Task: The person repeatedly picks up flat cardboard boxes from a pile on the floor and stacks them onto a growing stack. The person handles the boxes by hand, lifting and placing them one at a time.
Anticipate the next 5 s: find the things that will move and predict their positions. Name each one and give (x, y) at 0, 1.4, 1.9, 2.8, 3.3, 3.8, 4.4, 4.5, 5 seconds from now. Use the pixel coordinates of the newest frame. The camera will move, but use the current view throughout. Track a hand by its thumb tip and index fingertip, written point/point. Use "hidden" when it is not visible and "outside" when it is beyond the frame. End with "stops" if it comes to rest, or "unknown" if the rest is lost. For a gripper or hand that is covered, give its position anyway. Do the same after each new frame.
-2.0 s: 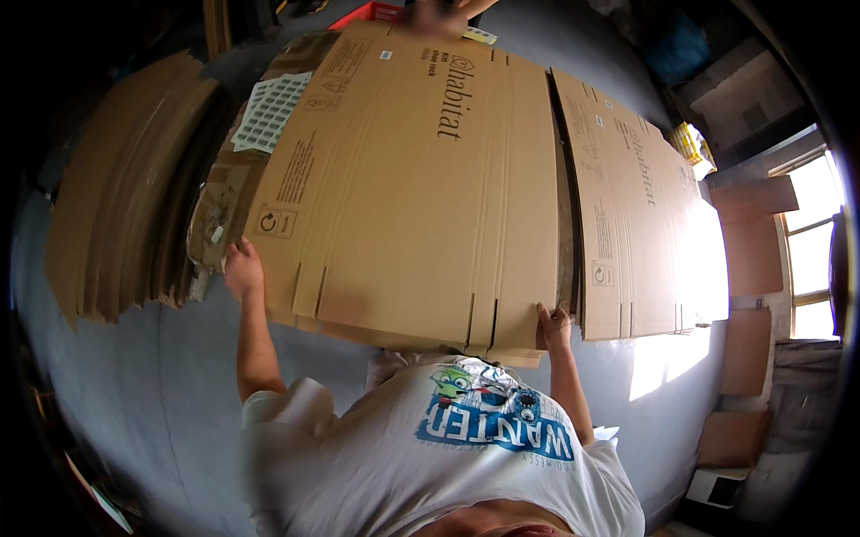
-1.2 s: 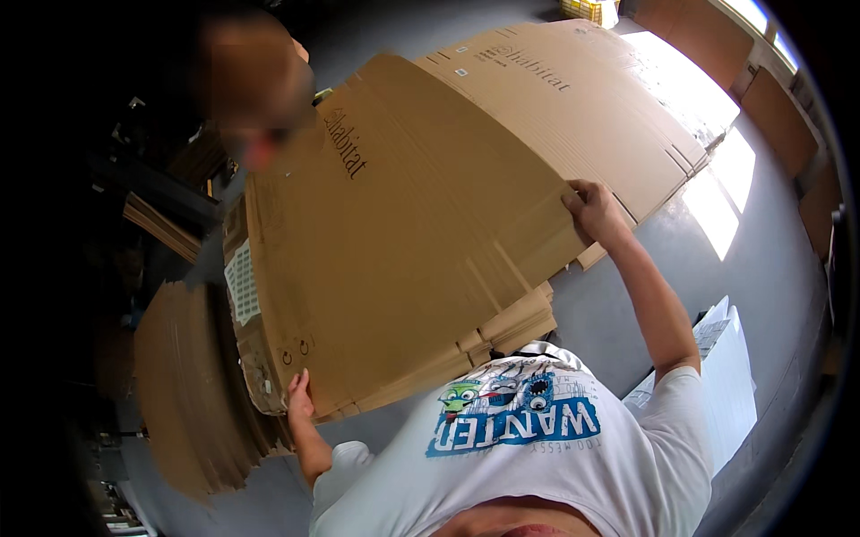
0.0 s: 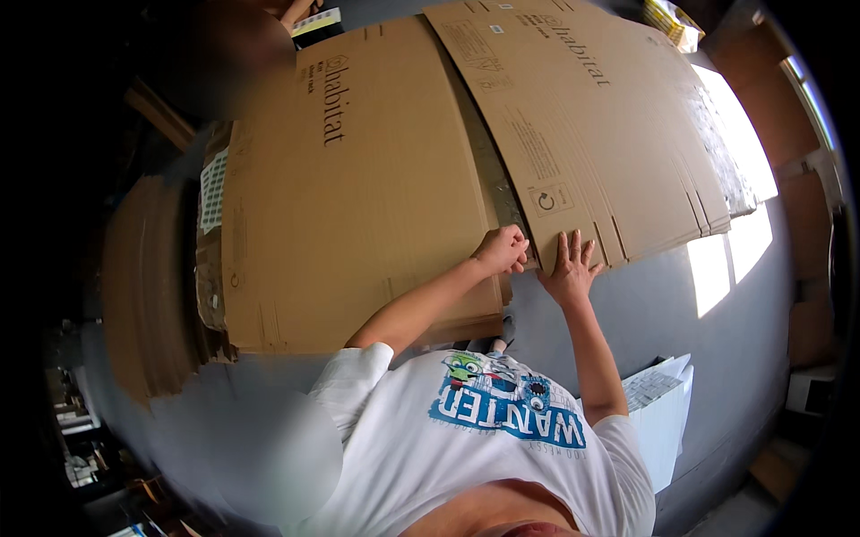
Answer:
flat habitat cardboard box: (591, 128) (585, 101) stops
flat habitat cardboard box: (352, 199) (321, 206) (322, 203) (327, 202) (328, 201) stops
left hand: (521, 240)/(517, 246) (230, 298)/(231, 304) stops
right hand: (541, 270)/(568, 233) (494, 256)/(515, 263) stops

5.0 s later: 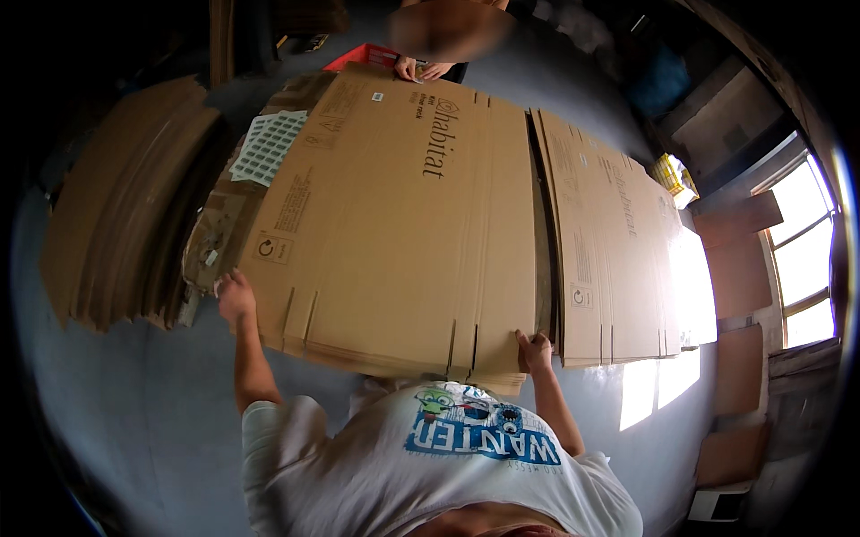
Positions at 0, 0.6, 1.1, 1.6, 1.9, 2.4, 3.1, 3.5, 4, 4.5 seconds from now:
flat habitat cardboard box: (398, 226) (401, 219) (438, 229) (607, 246) (624, 262) (614, 241) stops
left hand: (235, 270)/(230, 279) (233, 270)/(226, 277) (246, 268)/(241, 272) (487, 296)/(485, 289) (570, 317)/(564, 314) (395, 270)/(392, 265) (244, 274)/(231, 277) (235, 262)/(228, 271) (239, 260)/(231, 268) (241, 258)/(231, 266)
right hand: (517, 333)/(528, 342) (527, 332)/(535, 339) (583, 309)/(583, 302) (706, 349)/(718, 344) (609, 340)/(625, 326) (573, 344)/(583, 332) (522, 346)/(531, 350) (521, 336)/(524, 349) (519, 342)/(532, 346) (520, 338)/(533, 342)

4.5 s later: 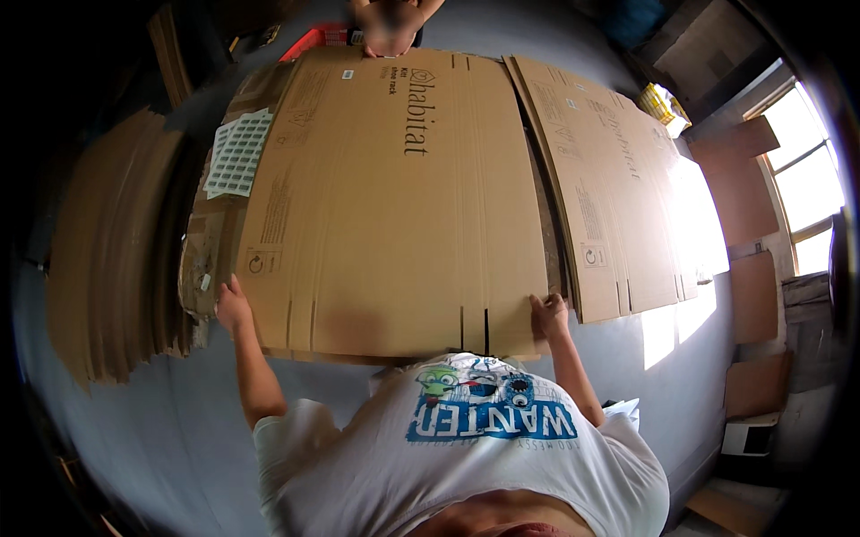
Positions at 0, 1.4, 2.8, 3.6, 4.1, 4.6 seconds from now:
flat habitat cardboard box: (394, 201) (603, 200) (612, 183) stops
flat habitat cardboard box: hidden (437, 207) (384, 215) (376, 212) (403, 206) (460, 191)
left hand: (234, 277)/(226, 286) (571, 264)/(560, 264) (244, 305)/(236, 306) (236, 293)/(229, 301) (229, 289)/(223, 297) (262, 287)/(270, 286)
right hand: (530, 298)/(545, 300) (578, 305)/(594, 279) (533, 294)/(543, 297) (530, 284)/(537, 295) (542, 282)/(551, 288) (634, 235)/(632, 238)

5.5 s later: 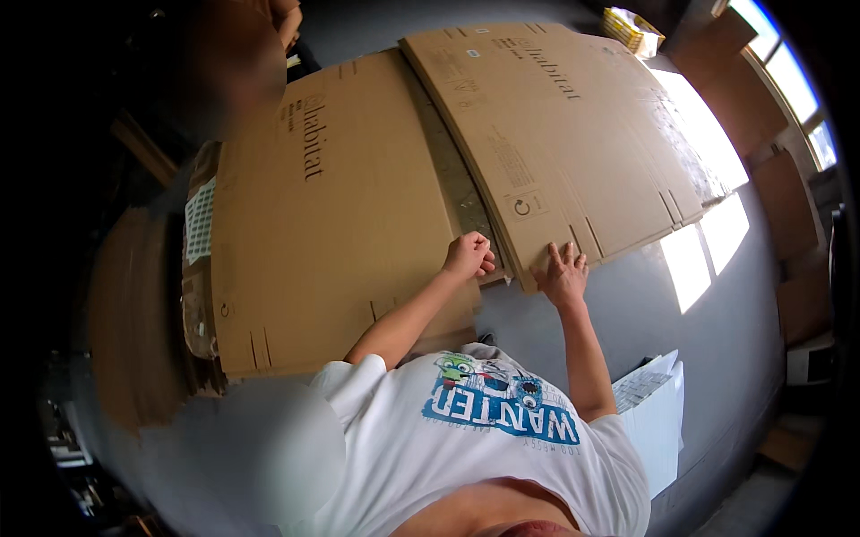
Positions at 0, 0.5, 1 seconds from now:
flat habitat cardboard box: (564, 141) (524, 119) (524, 119)
left hand: (488, 242)/(488, 248) (239, 337)/(224, 345) (240, 330)/(224, 345)
right hand: (536, 270)/(556, 244) (464, 286)/(478, 273) (461, 270)/(473, 276)

